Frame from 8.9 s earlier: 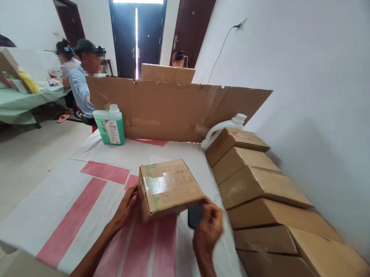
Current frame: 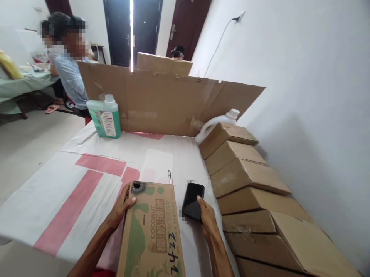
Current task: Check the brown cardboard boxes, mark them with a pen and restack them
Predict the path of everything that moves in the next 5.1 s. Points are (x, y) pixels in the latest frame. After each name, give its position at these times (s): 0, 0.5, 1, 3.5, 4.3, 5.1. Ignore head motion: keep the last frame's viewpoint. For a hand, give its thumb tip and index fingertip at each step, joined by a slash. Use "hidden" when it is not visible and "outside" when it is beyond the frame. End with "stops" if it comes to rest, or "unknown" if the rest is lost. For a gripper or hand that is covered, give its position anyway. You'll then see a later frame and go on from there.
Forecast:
cardboard box with green print: hidden (154, 222) (138, 197) (93, 130) stops
narrow cardboard box with white label: (272, 269) hidden hidden (158, 200) (140, 179) (141, 187)
right hand: (196, 193)/(194, 200) (183, 214)/(181, 203) (162, 213)/(154, 200) (168, 227)/(168, 217) (149, 200)/(155, 185) (170, 184)/(161, 190)

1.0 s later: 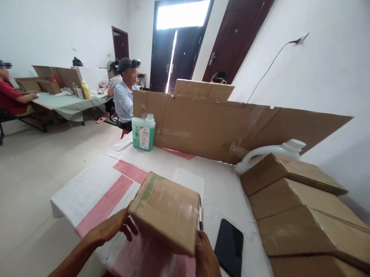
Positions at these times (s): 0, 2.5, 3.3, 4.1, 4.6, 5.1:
cardboard box with green print: (166, 213) (135, 140) stops
narrow cardboard box with white label: hidden (186, 225) (168, 196) (168, 204) (169, 200) (171, 211)
left hand: (133, 208)/(144, 215) (169, 234)/(168, 211) (152, 200)/(154, 192) (148, 176)/(148, 176) (148, 178)/(147, 171) (153, 181)/(148, 194)
right hand: (192, 240)/(183, 223) (196, 263)/(195, 252) (175, 222)/(184, 208) (201, 213)/(188, 216) (202, 213)/(197, 199) unknown

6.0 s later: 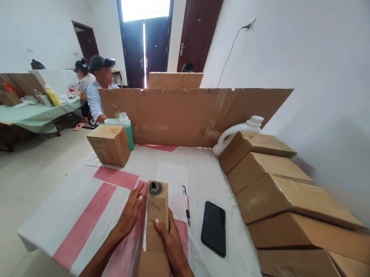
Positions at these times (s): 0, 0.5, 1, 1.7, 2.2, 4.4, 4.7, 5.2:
narrow cardboard box with white label: (155, 231) (157, 241) (160, 248) (155, 252) (154, 244) (159, 248) (155, 242) (152, 240)
black and white pen: (186, 205) (187, 199) (205, 196) (191, 192) (187, 198) stops
black smartphone: (214, 228) (214, 228) (214, 228) (214, 228) (212, 219) (191, 232) (199, 231) (211, 230)
left hand: (142, 195)/(144, 184) (159, 221)/(159, 198) (165, 221)/(164, 201) (159, 222)/(159, 199) (157, 222)/(155, 196) (162, 227)/(160, 197) (155, 217)/(151, 192) (139, 217)/(139, 197)
right hand: (156, 217)/(160, 202) (185, 212)/(187, 211) (196, 199)/(194, 201) (191, 189)/(191, 192) (203, 219)/(214, 221) (207, 221)/(178, 214) unknown

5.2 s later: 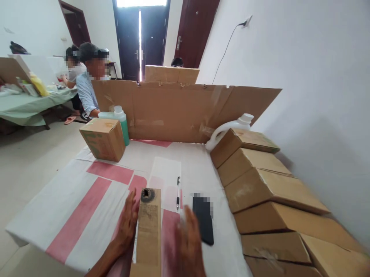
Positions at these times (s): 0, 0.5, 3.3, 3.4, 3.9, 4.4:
narrow cardboard box with white label: (148, 232) (155, 208) (95, 151) stops
small cardboard box with torn corner: (298, 255) hidden (221, 247) (187, 219) (157, 192) (144, 189)
left hand: (136, 211)/(135, 192) (128, 208)/(140, 204) outside/(174, 223) (165, 253)/(154, 211) (134, 192)/(138, 183) (122, 189)/(131, 187)
right hand: (182, 228)/(184, 212) (161, 217)/(152, 210) unknown

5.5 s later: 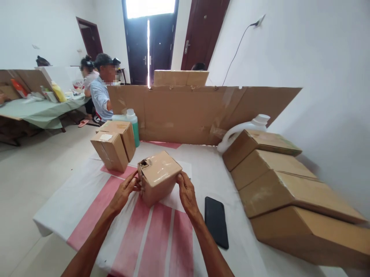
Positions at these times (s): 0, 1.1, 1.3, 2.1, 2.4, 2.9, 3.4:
small cardboard box with torn corner: (158, 177) (170, 210) (174, 212) (180, 211) (181, 213) (182, 216) (175, 215)
black and white pen: (195, 182) (195, 182) (197, 194) (250, 210) (237, 208) (243, 213) (198, 185)
left hand: (134, 176)/(139, 169) (175, 185)/(174, 175) (179, 188)/(178, 182) (181, 176)/(185, 183) (185, 179)/(187, 187) (186, 182)/(190, 186) (181, 189)/(182, 185)
right hand: (180, 174)/(173, 172) (183, 211)/(184, 199) (203, 201)/(192, 206) (225, 193)/(220, 193) (205, 192)/(201, 190) (207, 199)/(202, 205) (194, 198)/(195, 204)

